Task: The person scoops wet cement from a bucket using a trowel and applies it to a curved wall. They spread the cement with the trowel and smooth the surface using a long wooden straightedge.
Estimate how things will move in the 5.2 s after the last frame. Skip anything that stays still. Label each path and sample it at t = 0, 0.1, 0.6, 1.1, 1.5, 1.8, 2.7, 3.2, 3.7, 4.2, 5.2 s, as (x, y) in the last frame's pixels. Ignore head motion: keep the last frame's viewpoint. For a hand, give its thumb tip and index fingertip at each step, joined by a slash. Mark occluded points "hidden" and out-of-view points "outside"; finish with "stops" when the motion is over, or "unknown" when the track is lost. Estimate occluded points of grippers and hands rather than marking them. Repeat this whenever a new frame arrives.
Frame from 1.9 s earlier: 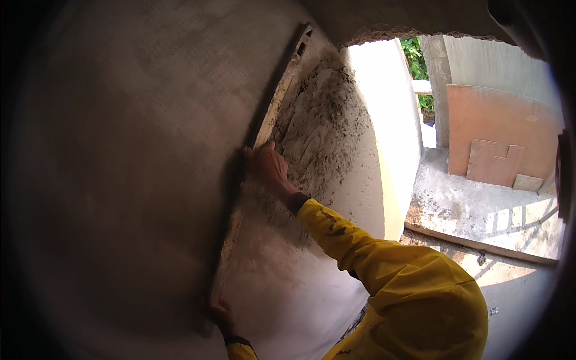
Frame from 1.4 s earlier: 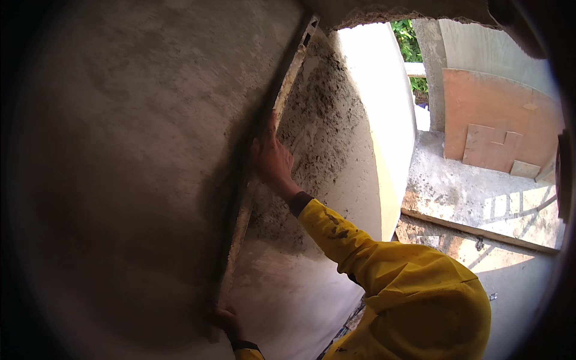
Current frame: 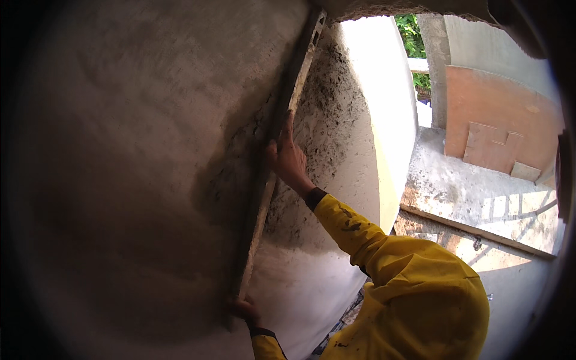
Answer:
long straightedge: (271, 180) (276, 188) (272, 183) (269, 174) (287, 184) (290, 183) (284, 194) (293, 193) (292, 184) (304, 190) (293, 192)
left hand: (242, 294)/(229, 294) (246, 294)/(233, 293) (247, 293)/(236, 295) (249, 289)/(238, 291) (258, 291)/(246, 292) (259, 291)/(247, 292) (253, 296)/(242, 296) (249, 297)/(237, 295) (246, 288)/(233, 284) (256, 289)/(245, 285) (241, 296)/(229, 292)
right hand: (270, 145)/(294, 113) (277, 154)/(300, 123) (272, 151)/(296, 118) (271, 142)/(293, 108) (286, 166)/(306, 135) (288, 155)/(311, 125) (290, 171)/(310, 142) (298, 168)/(322, 144) (303, 147)/(328, 124) (315, 149)/(336, 127) (305, 150)/(326, 128)

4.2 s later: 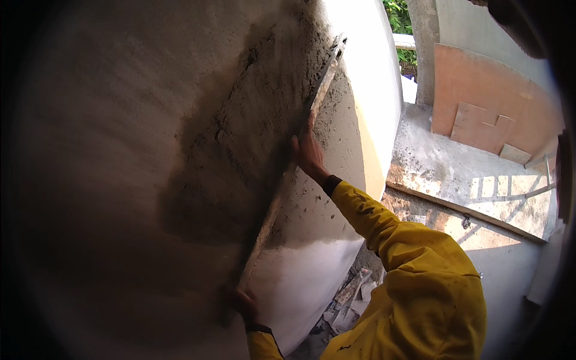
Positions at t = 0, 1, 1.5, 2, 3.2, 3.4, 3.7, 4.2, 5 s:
long straightedge: (284, 184) (272, 188) (257, 150) (231, 157) (256, 182) (229, 183) (176, 166) (250, 183) (270, 187)
left hand: (245, 287)/(234, 285) (231, 296)/(219, 293) (218, 257)/(199, 247) (195, 289)/(180, 288) (204, 295)/(190, 293) (201, 300)/(186, 300) (190, 297)/(175, 299) (219, 297)/(205, 295) (231, 295)/(219, 290)
right hand: (295, 140)/(318, 114) (283, 143)/(305, 117) (288, 74)/(312, 54) (248, 111)/(276, 77) (270, 142)/(298, 115) (238, 147)/(265, 109) (177, 122)/(202, 65) (253, 159)/(278, 123) (275, 160)/(299, 132)

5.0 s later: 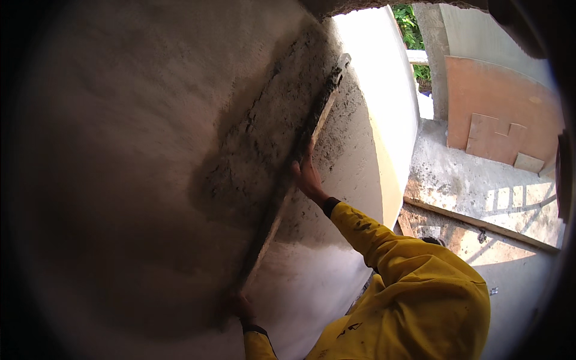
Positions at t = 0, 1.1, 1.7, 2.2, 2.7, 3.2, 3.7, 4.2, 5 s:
long straightedge: (287, 191) (269, 200) (226, 193) (247, 194) (265, 201) (196, 180) (285, 193) (243, 185) (275, 208)
left hand: (243, 296)/(231, 290) (229, 301)/(217, 296) (214, 305)/(202, 306) (220, 308)/(208, 308) (227, 308)/(216, 306) (207, 301)/(195, 304) (246, 296)/(234, 292) (220, 298)/(209, 297) (227, 314)/(217, 309)
right hand: (292, 164)/(312, 139) (274, 165)/(297, 137) (224, 154)/(245, 114) (245, 164)/(268, 127) (265, 168)/(288, 138) (194, 141)/(215, 94) (291, 165)/(311, 141) (255, 147)/(284, 118) (282, 186)/(308, 163)

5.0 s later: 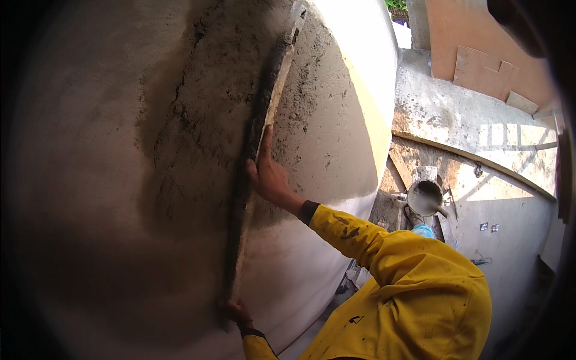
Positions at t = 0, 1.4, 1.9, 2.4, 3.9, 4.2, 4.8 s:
long straightedge: (253, 180) (313, 162) (280, 167) (302, 162) (340, 249) (347, 252) (377, 219)
left hand: (235, 295)/(224, 295) (266, 261)/(273, 252) (240, 289)/(245, 281) (262, 259)/(268, 251) (236, 319)/(241, 314) (231, 308)/(239, 304) (268, 263)/(272, 248)
right hand: (252, 159)/(279, 125) (323, 111)/(335, 104) (285, 136)/(303, 122) (312, 109)/(322, 100) (377, 204)/(375, 210) (391, 218)/(387, 221) (443, 221)/(446, 217)

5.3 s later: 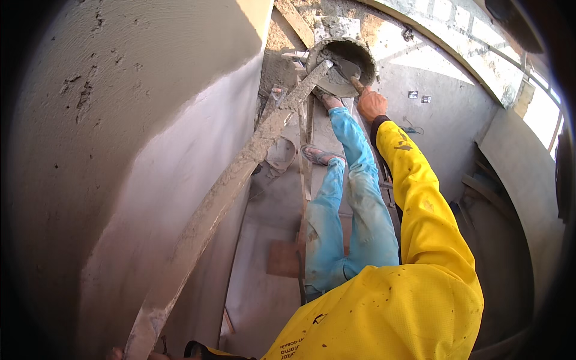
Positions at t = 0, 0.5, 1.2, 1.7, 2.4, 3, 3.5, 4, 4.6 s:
long straightedge: (243, 166) outside (317, 334) (263, 217) (226, 279) outside outside outside outside
wooden-handled trowel: (348, 73) (327, 257) (336, 104) (333, 96) (303, 192) (290, 181) (366, 207) (365, 127) (348, 173)
right hand: (365, 96)/(370, 94) (358, 274)/(369, 261) (342, 137)/(347, 124) (348, 136)/(350, 120) (338, 237)/(337, 205) (285, 224)/(302, 204) (362, 243)/(373, 225) (371, 168)/(376, 151) (377, 213)/(376, 189)

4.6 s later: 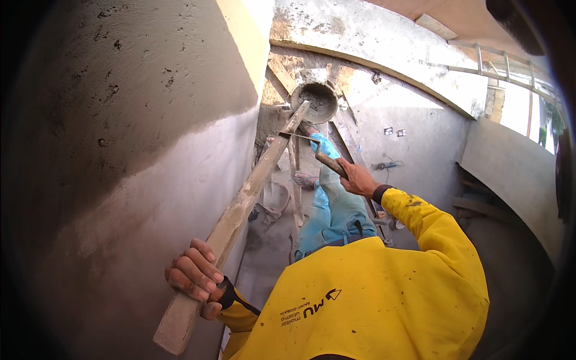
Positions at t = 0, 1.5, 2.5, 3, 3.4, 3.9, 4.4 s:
long straightedge: (256, 183) (252, 283) (168, 273) (98, 186) (79, 153) hidden hidden
wooden-handled trowel: (315, 147) (328, 121) hidden hidden hidden hidden hidden
left hand: (223, 307)/(202, 297) (223, 309)/(213, 298) outside (183, 327)/(186, 324) (175, 308)/(180, 318) (137, 285)/(133, 297) (135, 296)/(132, 304)
right hand: (342, 178)/(338, 161) (337, 148)/(337, 141) (174, 151)/(170, 146) (61, 136)/(58, 133) (25, 152)/(40, 120) unknown

